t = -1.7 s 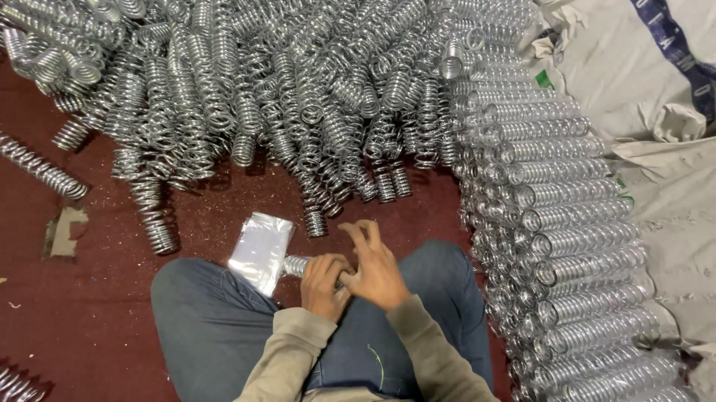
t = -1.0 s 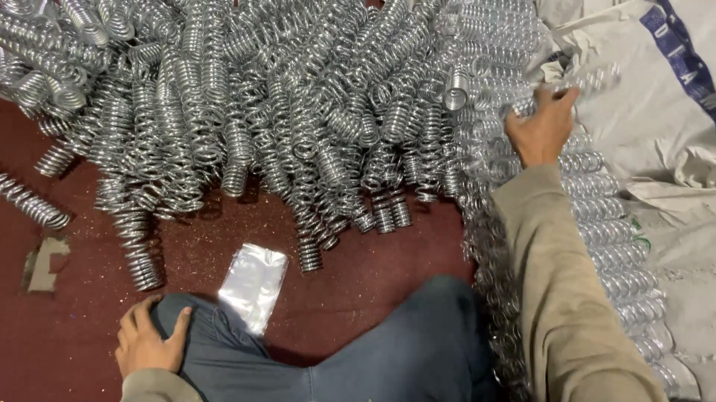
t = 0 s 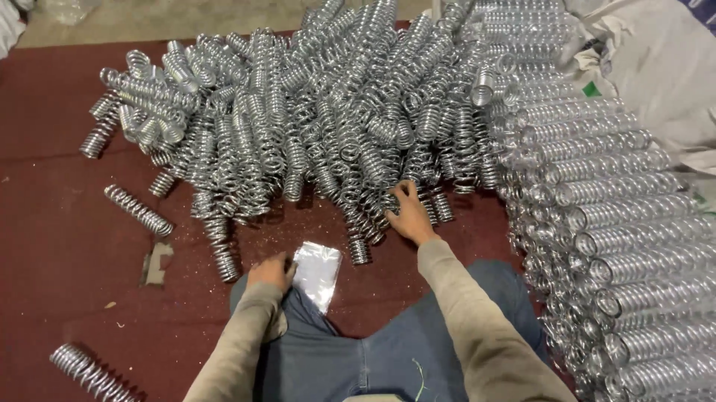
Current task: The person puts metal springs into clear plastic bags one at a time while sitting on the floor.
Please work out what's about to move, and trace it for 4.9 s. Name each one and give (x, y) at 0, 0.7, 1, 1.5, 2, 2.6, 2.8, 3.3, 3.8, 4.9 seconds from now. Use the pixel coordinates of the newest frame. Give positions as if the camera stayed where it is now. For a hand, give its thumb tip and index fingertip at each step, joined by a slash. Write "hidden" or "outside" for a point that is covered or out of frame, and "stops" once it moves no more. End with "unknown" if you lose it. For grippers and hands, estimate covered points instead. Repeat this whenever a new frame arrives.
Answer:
chrome coil spring: hidden hidden hidden (406, 246) (379, 269) (384, 271) stops
clear plastic bag: hidden hidden hidden hidden (300, 260) (366, 306) (375, 342) (378, 350) (382, 299) (371, 296)
left hand: (295, 265)/(285, 255) (293, 264)/(284, 254) (294, 266)/(286, 255) (305, 265)/(298, 266) (287, 257)/(281, 259) (366, 304)/(356, 283) (351, 295)/(369, 300) (353, 301)/(364, 324) (362, 257)/(365, 262) (363, 260)/(367, 268)
right hand: (386, 215)/(388, 196) (388, 222)/(391, 199) (387, 222)/(393, 199) (398, 246)/(414, 237) (360, 266)/(381, 256) (387, 278)/(382, 279) (389, 293)/(387, 289) (386, 310)/(390, 317) (389, 253)/(385, 256) (400, 263)/(393, 258)

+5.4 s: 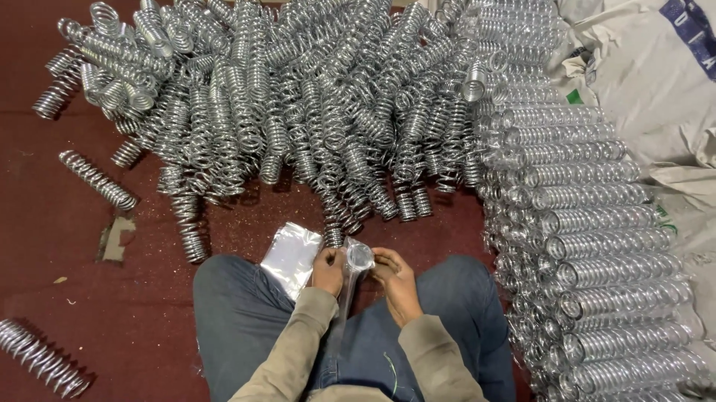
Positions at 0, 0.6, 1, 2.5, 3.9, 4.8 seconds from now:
chrome coil spring: (358, 258) (358, 258) (361, 264) (365, 292) (585, 147) (586, 156)
clear plastic bag: (350, 286) (350, 276) (364, 265) (366, 288) (589, 147) (589, 156)
left hand: (344, 250)/(344, 258) (337, 258)/(336, 266) (352, 284)/(353, 253) (384, 285)/(377, 264) (261, 251)/(247, 243) (240, 227)/(237, 206)
right hand: (368, 266)/(370, 250) (364, 260)/(369, 252) (371, 282)/(370, 262) (372, 275)/(371, 270) (529, 155)/(538, 137) (347, 245)/(351, 244)

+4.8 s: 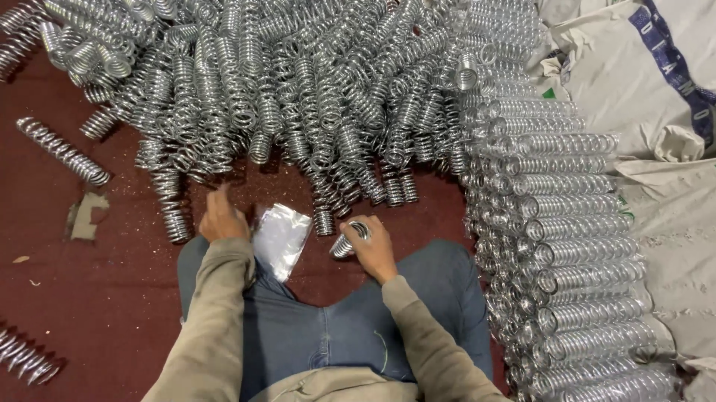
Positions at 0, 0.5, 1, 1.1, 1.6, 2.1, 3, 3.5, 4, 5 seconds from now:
chrome coil spring: (349, 240) (349, 247) (350, 247) (350, 247) (350, 247) (350, 247) (352, 249) (360, 247) (361, 277) (576, 172)
clear plastic bag: hidden (278, 238) (309, 272) (322, 290) (344, 330) (399, 291) (353, 253) (362, 243) (361, 277) (579, 173)
left hand: (229, 210)/(227, 187) (255, 233)/(254, 235) (299, 253)/(305, 241) (315, 276)/(317, 262) (356, 305)/(363, 311) (340, 233)/(344, 238) (347, 272)/(338, 238) (370, 269)/(350, 248) (380, 277)/(379, 273) (241, 241)/(224, 237)
right hand: (344, 227)/(347, 227) (343, 240)/(362, 215) (323, 279)/(350, 216) (337, 254)/(336, 251) (367, 275)/(370, 281) (368, 229)/(366, 233) (357, 265)/(354, 241) (357, 294)/(372, 247) (365, 284)/(365, 279) (536, 172)/(548, 158)

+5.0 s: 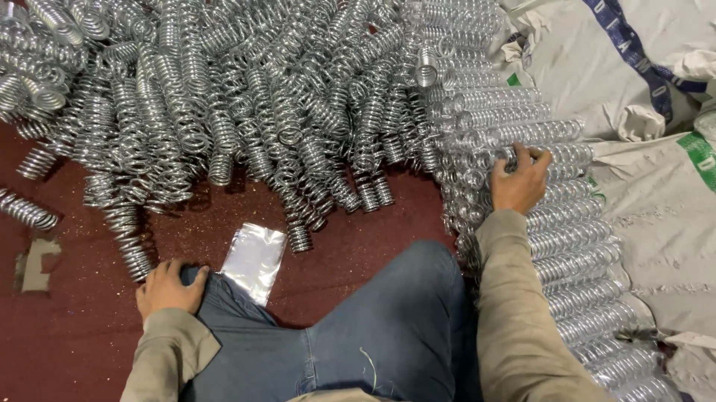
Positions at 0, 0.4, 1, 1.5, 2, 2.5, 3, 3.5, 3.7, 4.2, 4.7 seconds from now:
chrome coil spring: hidden (367, 162) (371, 167) (368, 207) (360, 223) (326, 263) stops
clear plastic bag: hidden hidden hidden hidden (253, 256) (269, 270) (316, 338) (322, 338) (329, 328) (315, 243) (322, 257)
left hand: (207, 266)/(188, 263) (224, 260)/(211, 260) (235, 253)/(226, 244) (230, 248)/(227, 238) (221, 247)/(216, 238) (240, 250)/(243, 253) (286, 288)/(298, 293) (294, 279)/(308, 304) (301, 272)/(308, 291) (311, 243)/(315, 247) (307, 267)/(301, 262)
right hand: (503, 163)/(514, 147) (363, 181)/(366, 151) (402, 161)/(402, 169) (374, 256)/(387, 243) (348, 229)/(363, 223) (309, 254)/(323, 238) (339, 287)/(336, 285) (330, 300)/(335, 305) (337, 281)/(336, 284) (341, 238)/(337, 245) (336, 261)/(329, 257)

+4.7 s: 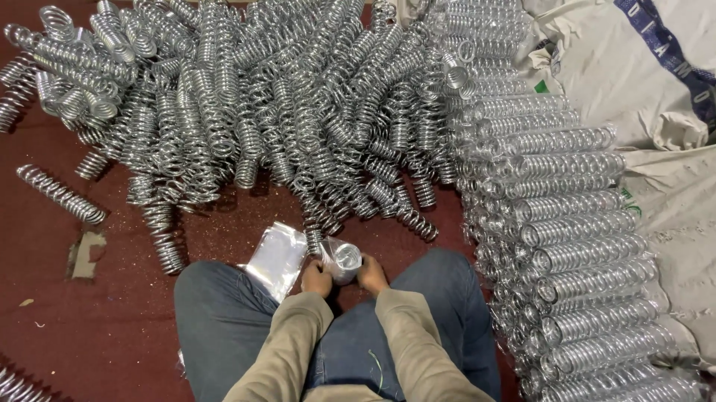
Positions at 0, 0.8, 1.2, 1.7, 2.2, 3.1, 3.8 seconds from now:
chrome coil spring: (346, 262) (352, 262) (343, 287) (371, 285) (584, 188) (573, 190) (573, 190)
clear plastic bag: (342, 260) (356, 256) (345, 283) (371, 283) (588, 187) (575, 190) (575, 190)
chrome coil spring: (404, 211) (404, 211) (404, 211) (404, 211) (404, 211) (380, 209) (330, 268)
clear plastic bag: hidden hidden hidden hidden hidden (280, 259) (237, 230)
left hand: (328, 269)/(322, 264) (353, 284)/(339, 261) (349, 291)/(361, 278) (373, 321)/(350, 281) (241, 279)/(229, 271) (262, 255)/(253, 249) (214, 237)/(217, 224)
right hand: (355, 264)/(349, 260) (353, 298)/(361, 262) (336, 302)/(332, 298) (390, 281)/(374, 268) (535, 186)/(552, 175) (376, 239)/(396, 219) (325, 273)/(334, 250)

